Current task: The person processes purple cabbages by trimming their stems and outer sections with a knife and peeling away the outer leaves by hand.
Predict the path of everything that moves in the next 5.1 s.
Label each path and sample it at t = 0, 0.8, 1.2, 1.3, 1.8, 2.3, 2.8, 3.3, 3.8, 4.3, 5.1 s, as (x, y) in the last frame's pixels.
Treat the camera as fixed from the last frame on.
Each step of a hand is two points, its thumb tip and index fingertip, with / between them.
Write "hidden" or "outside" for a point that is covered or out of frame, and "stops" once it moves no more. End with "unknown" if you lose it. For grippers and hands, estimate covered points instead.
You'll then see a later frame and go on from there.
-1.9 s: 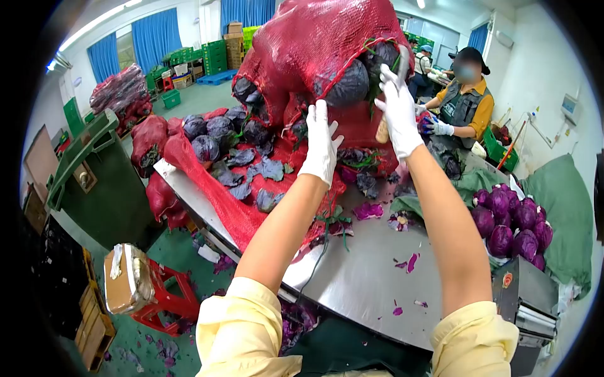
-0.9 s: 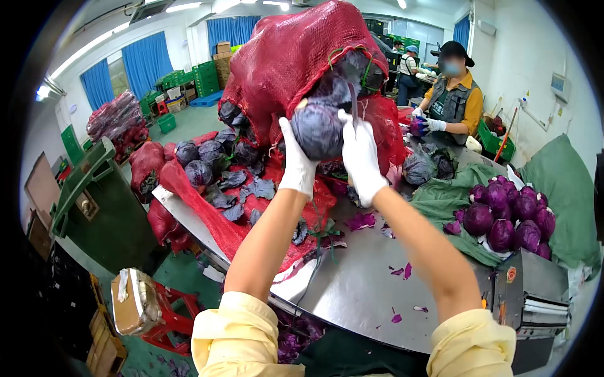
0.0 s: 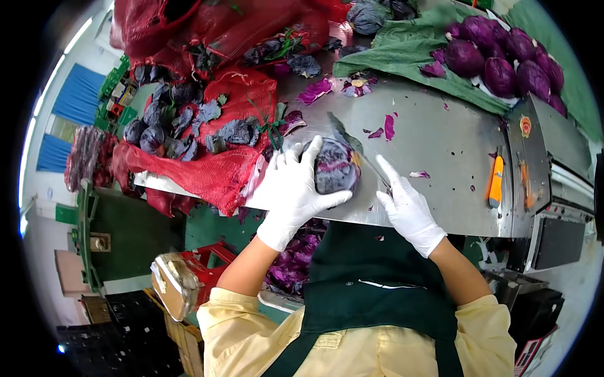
purple cabbage head: (332, 167) (339, 160) (339, 162) (340, 158) (313, 181) (319, 170) (313, 176) (323, 175) (329, 169) (322, 171) (323, 167)
curved knife: (375, 171) (350, 163) (359, 158) (361, 152) (367, 155) (375, 157) (383, 160) (365, 184) (384, 174) (359, 180) (338, 159)
large blue-gray cabbage leaf: hidden hidden hidden hidden (319, 119) (336, 116) stops
small blue-gray cabbage leaf: hidden hidden hidden hidden hidden (340, 157) (424, 137) stops
cabbage stem stub: (357, 158) (355, 144) (354, 143) (355, 139) (350, 127) (353, 86) stops
left hand: (342, 193)/(313, 139) (352, 175)/(322, 131) (356, 169)/(322, 130) (355, 168)/(319, 130) (315, 184)/(280, 154) (298, 153)/(290, 137) (294, 161)/(285, 148) (310, 159)/(302, 138) (318, 134)/(320, 133) (324, 135)/(326, 134) (310, 132)/(318, 131)
right hand: (380, 191)/(381, 168) (370, 180)/(373, 177) (368, 166)/(368, 164) (366, 164)/(366, 161) (358, 149)/(361, 146) (328, 170)/(335, 140) (380, 185)/(378, 180) (378, 204)/(378, 207) (391, 194)/(394, 202) (367, 198)/(371, 197) (351, 177)/(346, 150)

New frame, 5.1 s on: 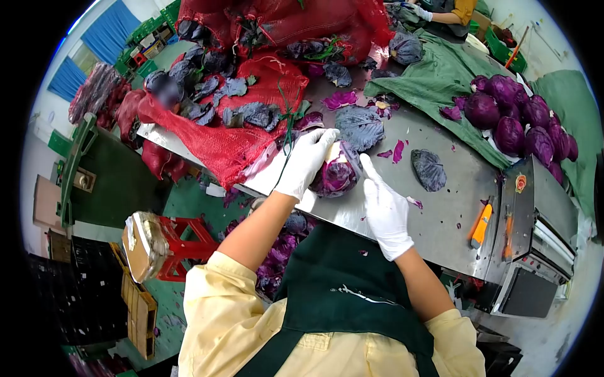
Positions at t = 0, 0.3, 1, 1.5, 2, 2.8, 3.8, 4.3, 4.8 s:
purple cabbage head: (333, 169) (332, 172) (326, 185) (331, 187) (313, 196) (315, 195) (350, 183) stops
curved knife: (354, 163) (338, 158) (387, 159) (366, 177) (366, 147) (365, 101) (386, 202) (381, 200) (392, 233)
purple cabbage leaf: hidden hidden hidden (359, 180) (367, 158) (364, 135) (381, 154) stops
left hand: (333, 133)/(339, 135) (325, 133)/(334, 135) (321, 172)/(308, 157) (323, 182)/(308, 161) (292, 190)/(295, 168) (297, 183)/(276, 162) (351, 159)/(353, 146) (352, 161)/(355, 147) (348, 161)/(350, 147)
right hand: (361, 182)/(364, 157) (350, 174)/(354, 148) (382, 178)/(379, 171) (374, 181)/(372, 170) (386, 149)/(392, 152) (365, 118)/(380, 100) (389, 223)/(388, 229) (383, 223)/(384, 222) (395, 238)/(395, 242)

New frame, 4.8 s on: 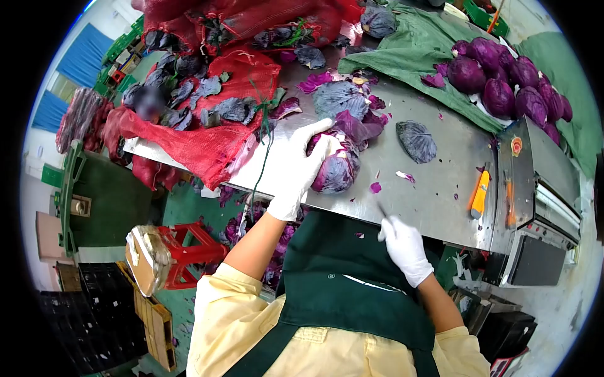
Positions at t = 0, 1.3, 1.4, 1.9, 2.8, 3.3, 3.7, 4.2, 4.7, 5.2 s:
purple cabbage head: (332, 163) (316, 170) (313, 173) (323, 175) (329, 179) (319, 182) (324, 183) (328, 183) stops
curved knife: (382, 210) (375, 154) (365, 161) (355, 182) (344, 167) (384, 136) (333, 167) (333, 168) (334, 170) (350, 133)
left hand: (324, 141)/(324, 125) (293, 146)/(298, 135) (291, 148)/(298, 137) (309, 146)/(317, 137) (315, 155)/(319, 138) (298, 171)/(296, 150) (313, 168)/(310, 144) (317, 174)/(312, 150) (318, 169)/(315, 147) (321, 180)/(310, 154)
right hand: (386, 215)/(387, 219) (381, 181)/(371, 180) (375, 186)/(363, 184) (372, 201)/(366, 202) (361, 186)/(367, 155) (389, 154)/(385, 143) (353, 176)/(348, 148) (367, 153)/(365, 138) (354, 177)/(348, 150) (360, 152)/(362, 142)

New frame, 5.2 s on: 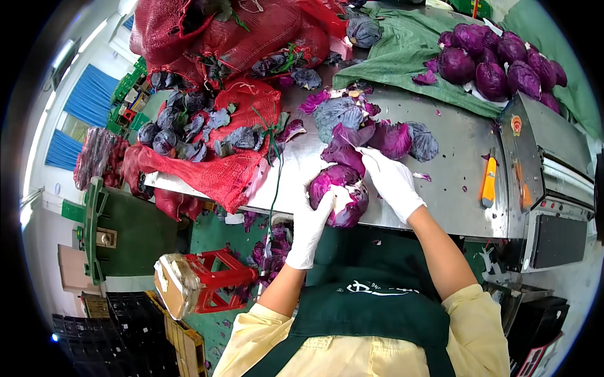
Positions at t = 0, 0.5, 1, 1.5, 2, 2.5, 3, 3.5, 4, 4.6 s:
purple cabbage head: (339, 196) (333, 199) (342, 196) (342, 196) (345, 198) (351, 204) (356, 205) (322, 183) (315, 184) (328, 198)
curved knife: (351, 145) (374, 145) (362, 167) (350, 180) (359, 171) (370, 178) (376, 172) (371, 155) (373, 143) (358, 166)
purple cabbage leaf: (351, 160) (393, 120) stops
purple cabbage leaf: hidden hidden hidden hidden hidden hidden (371, 179) (361, 171) (360, 172) (390, 159)
left hand: (329, 192)/(316, 169) (324, 201)/(309, 180) (348, 199)/(316, 180) (350, 198)/(317, 182) (357, 203)/(320, 186) (366, 212)/(329, 189) (365, 214)/(330, 192) (324, 187)/(294, 165) (297, 189)/(283, 172) (324, 202)/(299, 177)
right hand: (363, 161)/(364, 152) (379, 165)/(385, 145) (372, 189)/(371, 174) (367, 195)/(366, 175) (376, 188)/(370, 175) (383, 192)/(379, 189) (385, 185)/(386, 183) (371, 170)/(375, 167) (378, 159)/(389, 160) (361, 187)/(355, 175)

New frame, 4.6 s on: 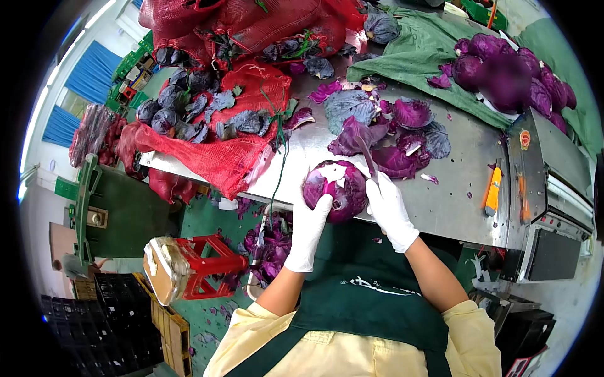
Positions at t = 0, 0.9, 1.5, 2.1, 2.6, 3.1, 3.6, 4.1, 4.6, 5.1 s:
purple cabbage head: (336, 190) (344, 186) (351, 180) (350, 175) (347, 183) (340, 167) (340, 172) (348, 174) (347, 173) (349, 169)
curved knife: (369, 160) (373, 159) (358, 179) (355, 175) (370, 168) (362, 133) (381, 193) (379, 193) (380, 190) (384, 174)
white and purple cabbage stem slice: hidden hidden (374, 162) (373, 158) (372, 146) stops
left hand: (333, 194)/(307, 166) (358, 205)/(321, 153) (362, 195)/(331, 146) (367, 193)/(338, 150) (356, 197)/(321, 160) (327, 153)/(302, 129) (334, 150)/(326, 131) (336, 153)/(336, 142) (338, 151)/(340, 139) (335, 148)/(335, 140)
right hand: (370, 181)/(364, 169) (377, 178)/(373, 163) (382, 198)/(383, 192) (379, 190)/(381, 186) (385, 175)/(387, 174) (363, 148)/(360, 137) (387, 210)/(386, 216) (389, 215)/(393, 219) (389, 212)/(395, 217) (393, 194)/(391, 172)

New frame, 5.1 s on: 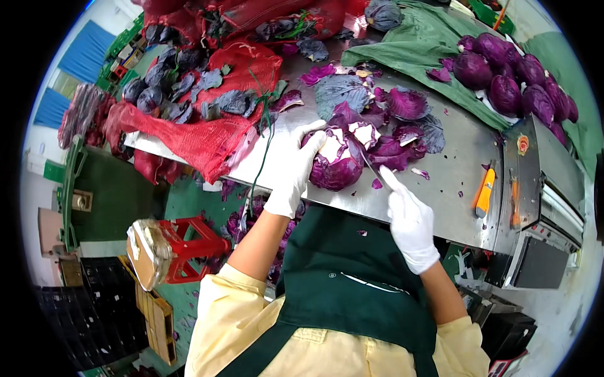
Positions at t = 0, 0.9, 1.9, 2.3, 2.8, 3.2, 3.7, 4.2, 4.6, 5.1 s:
purple cabbage head: (335, 160) (328, 166) (326, 164) (335, 176) (339, 174) (324, 170) (338, 168) (337, 161) (337, 160) (341, 166)
curved knife: (372, 168) (342, 145) (366, 126) (378, 132) (375, 150) (382, 134) (354, 131) (348, 146) (358, 144) (405, 121)
purple cabbage leaf: hidden hidden hidden hidden hidden hidden hidden hidden (366, 168) (388, 165)
left hand: (321, 137)/(321, 129) (311, 147)/(306, 130) (307, 151)/(295, 130) (331, 180)/(304, 147) (340, 181)/(308, 149) (307, 169)/(290, 147) (343, 179)/(305, 133) (355, 181)/(314, 133) (354, 176)/(312, 132) (352, 184)/(319, 131)
right hand: (381, 190)/(380, 166) (358, 162)/(355, 134) (374, 137)/(374, 131) (387, 154)/(382, 143) (382, 163)/(381, 153) (390, 150)/(399, 155) (365, 159)/(367, 144) (366, 162)/(367, 141) (362, 173)/(373, 153) (403, 147)/(403, 133)

